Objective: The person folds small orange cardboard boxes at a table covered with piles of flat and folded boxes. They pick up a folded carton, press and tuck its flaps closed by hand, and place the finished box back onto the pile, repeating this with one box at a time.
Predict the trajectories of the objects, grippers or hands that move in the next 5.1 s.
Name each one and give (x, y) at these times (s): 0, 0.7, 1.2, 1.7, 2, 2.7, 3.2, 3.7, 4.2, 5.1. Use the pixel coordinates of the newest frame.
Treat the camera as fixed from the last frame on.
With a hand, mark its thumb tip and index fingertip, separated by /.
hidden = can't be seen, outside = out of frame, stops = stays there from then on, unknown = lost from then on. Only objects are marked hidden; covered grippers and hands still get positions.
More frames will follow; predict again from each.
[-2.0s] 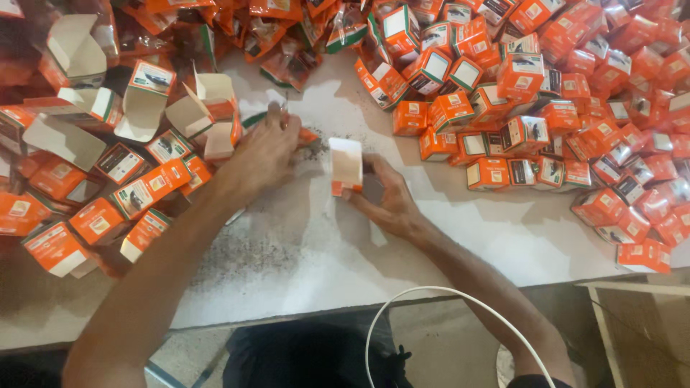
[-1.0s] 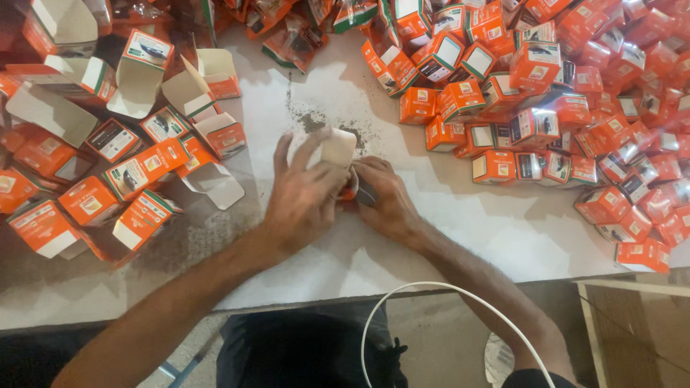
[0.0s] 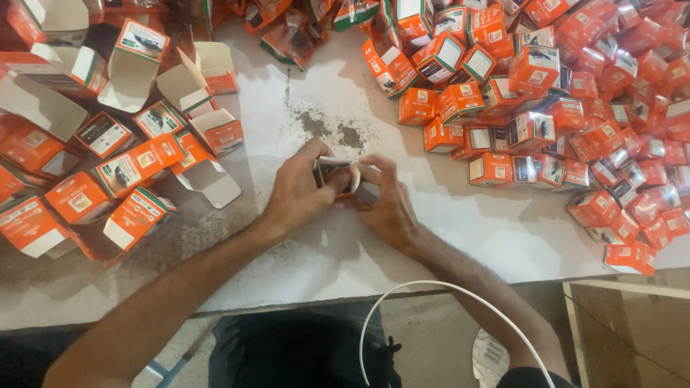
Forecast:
small orange carton: (337, 178) (329, 175) (337, 177) (329, 179) (331, 182) (332, 181) (377, 104) stops
small orange carton: (220, 131) (220, 131) (220, 131) (220, 131) (220, 131) (220, 131) (219, 129) (349, 151) (337, 169) (335, 163)
orange and green plastic packet: (291, 41) (291, 41) (291, 41) (291, 41) (291, 41) (291, 41) (291, 41) (293, 15) (313, 116) (336, 165)
left hand: (349, 178)/(333, 168) (331, 168)/(321, 164) (344, 177)/(328, 165) (319, 180)/(325, 170) (332, 169)/(329, 174) (321, 207)/(323, 194) (232, 132)/(220, 119) (325, 39)/(309, 6) (303, 138)/(297, 110) (328, 161)/(309, 122)
right hand: (340, 200)/(365, 155) (349, 200)/(352, 161) (351, 197)/(363, 150) (346, 203)/(331, 167) (339, 201)/(342, 176) (337, 200)/(350, 166) (342, 182)/(368, 132) (340, 176)/(357, 127) (334, 191)/(338, 157) (335, 193)/(341, 150)

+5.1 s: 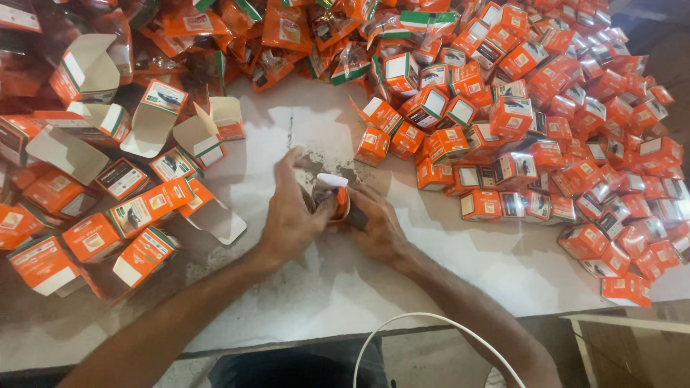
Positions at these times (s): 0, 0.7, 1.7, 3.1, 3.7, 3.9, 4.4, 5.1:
small orange carton: hidden hidden hidden (305, 197) (305, 197) (297, 214) (312, 194) (316, 211)
orange and green plastic packet: hidden hidden hidden (333, 64) (219, 139) (232, 167) (277, 191) (309, 207)
left hand: (328, 200)/(310, 164) (312, 191)/(320, 189) (331, 216)/(322, 208) (334, 110)/(340, 77) (231, 154)/(208, 150) (247, 185)/(220, 166) (294, 201)/(267, 190) (299, 230)/(304, 225)
right hand: (334, 230)/(340, 188) (331, 226)/(327, 191) (334, 222)/(358, 192) (355, 218)/(356, 172) (280, 261)/(287, 182) (289, 226)/(294, 189) (309, 212)/(313, 177) (312, 224)/(311, 196)

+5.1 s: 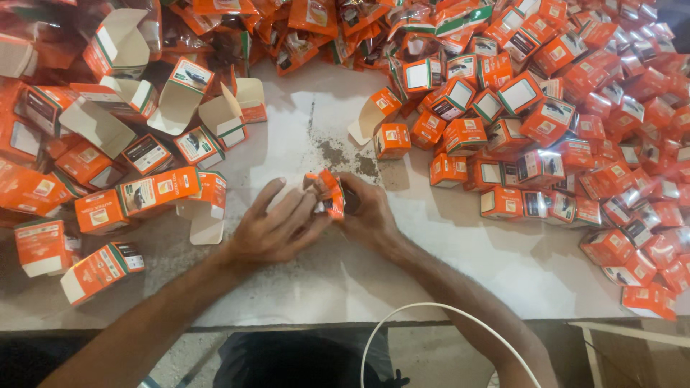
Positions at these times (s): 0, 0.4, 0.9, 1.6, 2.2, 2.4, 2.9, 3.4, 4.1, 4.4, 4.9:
small orange carton: (332, 198) (324, 183) (328, 190) (319, 179) (319, 184) (322, 186) (325, 186) (478, 86) hidden hidden hidden
small orange carton: (381, 107) (381, 107) (381, 107) (381, 107) (381, 107) (381, 107) (381, 107) (381, 107) (386, 138) (338, 173) (340, 170)
left hand: (314, 216)/(320, 212) (325, 211)/(324, 192) (324, 190)/(329, 177) (320, 176)/(307, 169) (315, 178)/(323, 168) (316, 209)/(325, 179) (318, 207)/(314, 199) (319, 171)/(321, 152) (307, 81)/(313, 46) (295, 38)/(293, 14) (289, 148)/(303, 116)
right hand: (327, 211)/(328, 183) (322, 215)/(330, 174) (328, 212)/(334, 177) (334, 208)/(331, 168) (334, 209)/(333, 182) (335, 210)/(345, 175) (334, 207)/(341, 167) (400, 138)/(428, 108) (367, 152)/(398, 119) (333, 192)/(353, 157) (336, 191)/(353, 161)

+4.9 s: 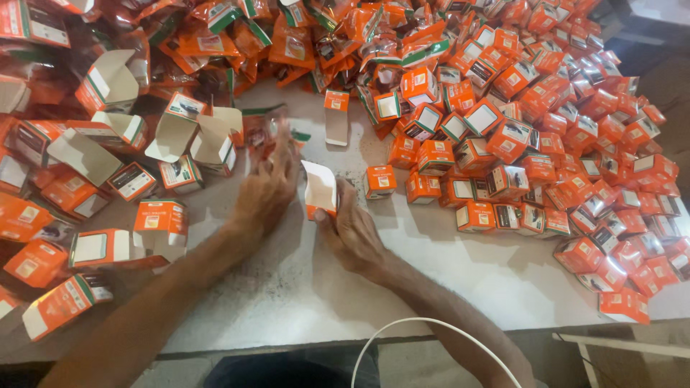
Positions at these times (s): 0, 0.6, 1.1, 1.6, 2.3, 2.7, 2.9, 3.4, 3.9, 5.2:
small orange carton: (320, 192) (318, 207) (331, 209) (319, 203) (308, 202) (313, 206) (313, 206) (308, 206) (447, 110) (447, 110)
small orange carton: hidden hidden hidden hidden (380, 169) (380, 169) (380, 169) (380, 169) (379, 152) (312, 201)
orange and green plastic packet: (272, 145) (281, 205) (322, 206) (317, 209) hidden hidden hidden hidden hidden hidden
orange and green plastic packet: (262, 124) (277, 114) (277, 114) (277, 114) (277, 114) (277, 114) (277, 114) (277, 114) (277, 114) (284, 173)
left hand: (274, 173)/(286, 143) (279, 232)/(281, 209) (310, 234)/(313, 222) (311, 210)/(315, 191) (295, 205)/(309, 192) (305, 207)/(311, 190) (305, 224)/(311, 205) (301, 230)/(301, 214) (306, 205)/(304, 182) (292, 181)/(283, 166)
right hand: (319, 212)/(335, 183) (312, 232)/(324, 198) (323, 230)/(325, 194) (322, 232)/(325, 207) (320, 225)/(311, 196) (320, 225)/(324, 199) (322, 225)/(332, 192) (315, 228)/(314, 191) (378, 169)/(377, 162) (317, 220)/(322, 185)

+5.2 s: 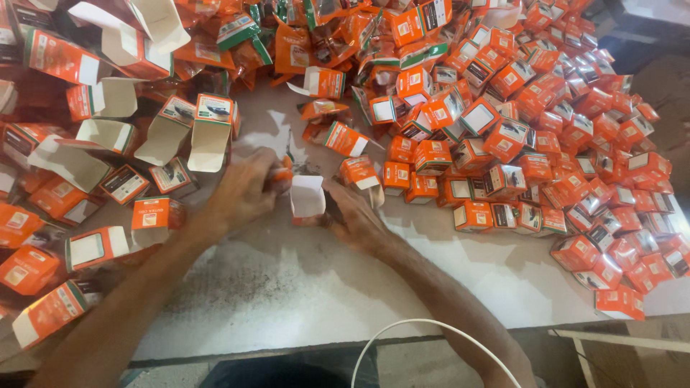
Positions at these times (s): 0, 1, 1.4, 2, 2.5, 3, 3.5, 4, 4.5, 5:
small orange carton: (308, 202) (303, 196) (295, 199) (300, 206) (308, 208) (359, 158) hidden hidden hidden hidden
small orange carton: (345, 140) (345, 140) (345, 140) (345, 140) (345, 140) (345, 140) (342, 165) (316, 195) (330, 210) (312, 198)
orange and green plastic packet: (280, 175) (301, 204) hidden hidden hidden hidden hidden hidden hidden hidden
orange and green plastic packet: hidden hidden hidden hidden hidden (326, 129) (326, 129) (344, 128) (316, 208) (310, 204)
left hand: (288, 182)/(278, 167) (307, 200)/(292, 176) (298, 196)/(293, 191) (301, 205)/(305, 194) (302, 219)/(302, 207) (296, 204)/(294, 181) (324, 176)/(317, 158) (346, 145)/(352, 119) (301, 215)/(305, 203) (313, 199)/(310, 180)
right hand: (314, 221)/(318, 186) (322, 228)/(316, 185) (320, 227)/(312, 189) (311, 232)/(312, 214) (318, 228)/(330, 198) (357, 179)/(384, 149) (330, 201)/(345, 159) (319, 222)/(323, 184) (318, 229)/(319, 199) (320, 228)/(321, 190)

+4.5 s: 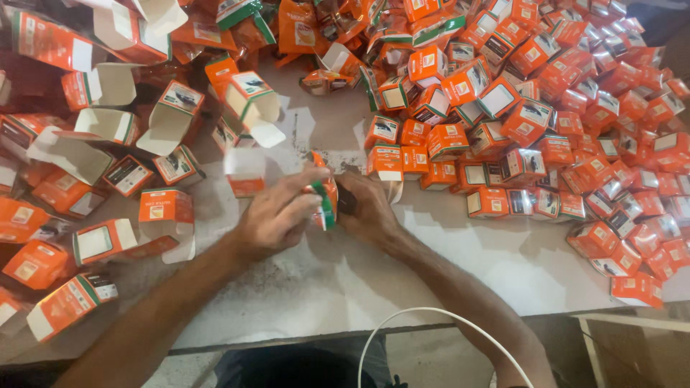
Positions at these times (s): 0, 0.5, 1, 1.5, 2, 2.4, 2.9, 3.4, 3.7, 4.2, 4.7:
small orange carton: (339, 198) (320, 185) (312, 184) (316, 194) (320, 191) (457, 97) (481, 139) stops
small orange carton: (386, 163) (386, 163) (386, 163) (386, 163) (386, 163) (386, 163) (361, 142) (337, 163) (326, 170) (331, 191) (320, 184)
orange and green plastic packet: (325, 82) (325, 82) (325, 82) (325, 82) (325, 82) (325, 82) (325, 82) (290, 91) (290, 120) (326, 185) (314, 188)
left hand: (309, 203)/(312, 191) (321, 186)/(317, 165) (305, 197)/(315, 181) (307, 207)/(318, 183) (317, 220)/(314, 204) (349, 188)/(358, 160) (324, 114)/(325, 122) (294, 120)/(292, 109) (289, 131)/(286, 121) (321, 198)/(321, 188) (317, 183)/(310, 161)
right hand: (326, 216)/(327, 185) (328, 215)/(328, 176) (325, 212)/(319, 178) (323, 211)/(338, 183) (325, 215)/(333, 173) (406, 142)/(449, 117) (347, 168)/(372, 129) (334, 191)/(347, 154) (338, 195)/(341, 155) (339, 207)/(330, 178) (335, 211)/(330, 168)

